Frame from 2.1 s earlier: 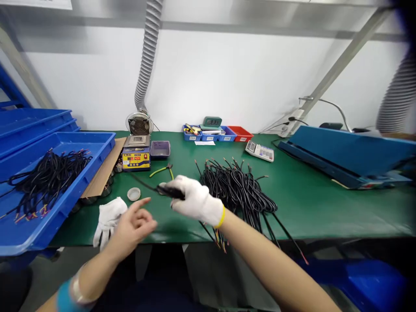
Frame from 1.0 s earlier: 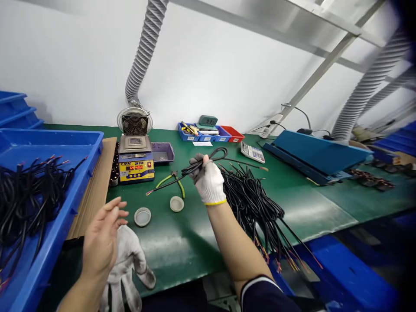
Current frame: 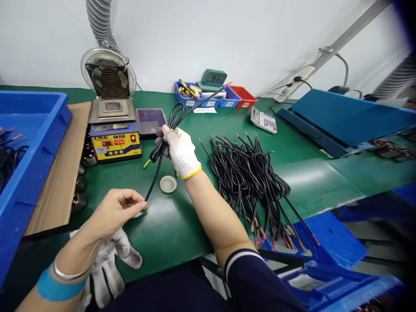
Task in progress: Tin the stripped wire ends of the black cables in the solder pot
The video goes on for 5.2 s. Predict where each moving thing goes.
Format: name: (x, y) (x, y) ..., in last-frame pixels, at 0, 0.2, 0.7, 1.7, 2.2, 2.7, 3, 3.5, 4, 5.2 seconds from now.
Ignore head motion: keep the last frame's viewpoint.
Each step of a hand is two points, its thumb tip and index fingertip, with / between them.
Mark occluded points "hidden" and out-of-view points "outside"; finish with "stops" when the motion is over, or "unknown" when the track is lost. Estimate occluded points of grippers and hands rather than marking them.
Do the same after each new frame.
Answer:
black coiled cable: (167, 135) (161, 138) (138, 158) (148, 147) (144, 151) (140, 154) (149, 82) (70, 20) hidden (185, 154)
left hand: (148, 204)/(145, 208) (149, 214)/(146, 220) (155, 242)/(153, 250) (42, 186)/(53, 188) (46, 186)/(53, 188) (49, 185)/(53, 187) (55, 188)/(65, 190) (83, 189)/(93, 192) (78, 189)/(90, 192) (132, 211)/(136, 216)

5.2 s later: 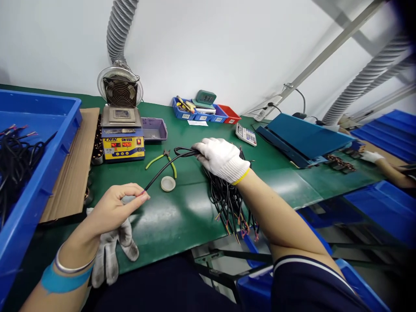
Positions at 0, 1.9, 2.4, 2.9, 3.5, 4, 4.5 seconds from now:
black coiled cable: (190, 153) (187, 143) (188, 138) (206, 123) (186, 134) (178, 140) (180, 138)
left hand: (148, 197)/(150, 202) (158, 204)/(157, 211) unknown
right hand: (197, 156)/(194, 150) (192, 146)/(189, 139) (187, 139)/(183, 125) (199, 122)/(208, 104) (191, 126)/(203, 118) (180, 130)/(189, 121) (181, 129)/(190, 115)

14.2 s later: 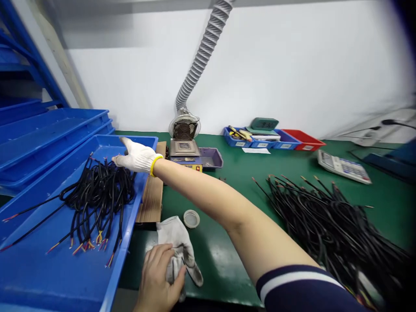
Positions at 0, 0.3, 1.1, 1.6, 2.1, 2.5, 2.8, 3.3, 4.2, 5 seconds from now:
black coiled cable: hidden hidden (341, 229) (276, 240) (271, 242) (269, 250) (263, 263) (242, 281) (264, 260) (293, 232)
loose white work glove: (177, 247) (173, 246) (165, 245) stops
right hand: (113, 161)/(123, 140) (234, 203)/(232, 181) (346, 225)/(336, 207) (294, 257)/(269, 228) (277, 257)/(270, 257) (280, 269)/(275, 269) (279, 289)/(278, 288) outside/(270, 301) (278, 278)/(261, 265) (304, 252)/(288, 239)

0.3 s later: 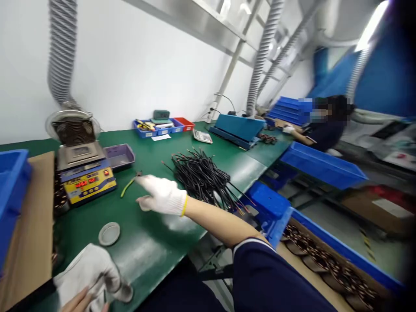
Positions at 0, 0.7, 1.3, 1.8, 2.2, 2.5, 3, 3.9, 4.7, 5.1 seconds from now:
black coiled cable: hidden (203, 179) (171, 213) (166, 218) (166, 226) (162, 243) (146, 278) (161, 239) (179, 199) (182, 207)
right hand: (138, 200)/(134, 178) (203, 176)/(199, 166) (182, 218)/(170, 203) (174, 225)/(173, 227) (178, 232)/(177, 234) (179, 250)/(180, 248) (171, 287)/(175, 266) (176, 243)/(168, 239) (185, 210)/(179, 205) (188, 214)/(179, 202)

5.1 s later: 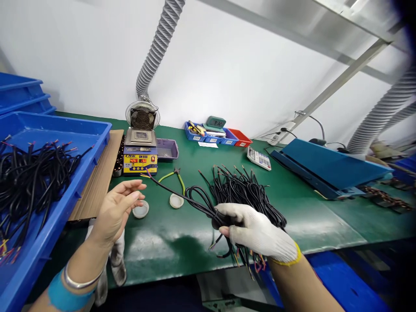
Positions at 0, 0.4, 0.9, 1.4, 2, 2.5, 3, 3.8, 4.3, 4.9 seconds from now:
black coiled cable: (214, 217) (210, 224) (196, 235) (189, 225) (209, 177) (190, 176) (205, 167) (195, 177) (187, 179) (172, 185)
left hand: (142, 190)/(142, 182) (147, 187)/(143, 189) (141, 181)/(137, 181) (136, 172)/(130, 174) (165, 202)/(165, 197) (173, 219)/(171, 222) (163, 211)/(159, 223) (170, 222)/(169, 224) (178, 240)/(172, 245) (176, 259)/(181, 267)
right hand: (219, 227)/(212, 210) (219, 238)/(209, 224) (206, 251)/(193, 239) (199, 244)/(194, 239) (207, 181)/(199, 174) (190, 169)/(184, 168) (207, 164)/(207, 161) (194, 174)/(192, 173) (182, 179)/(181, 175) (167, 190)/(166, 184)

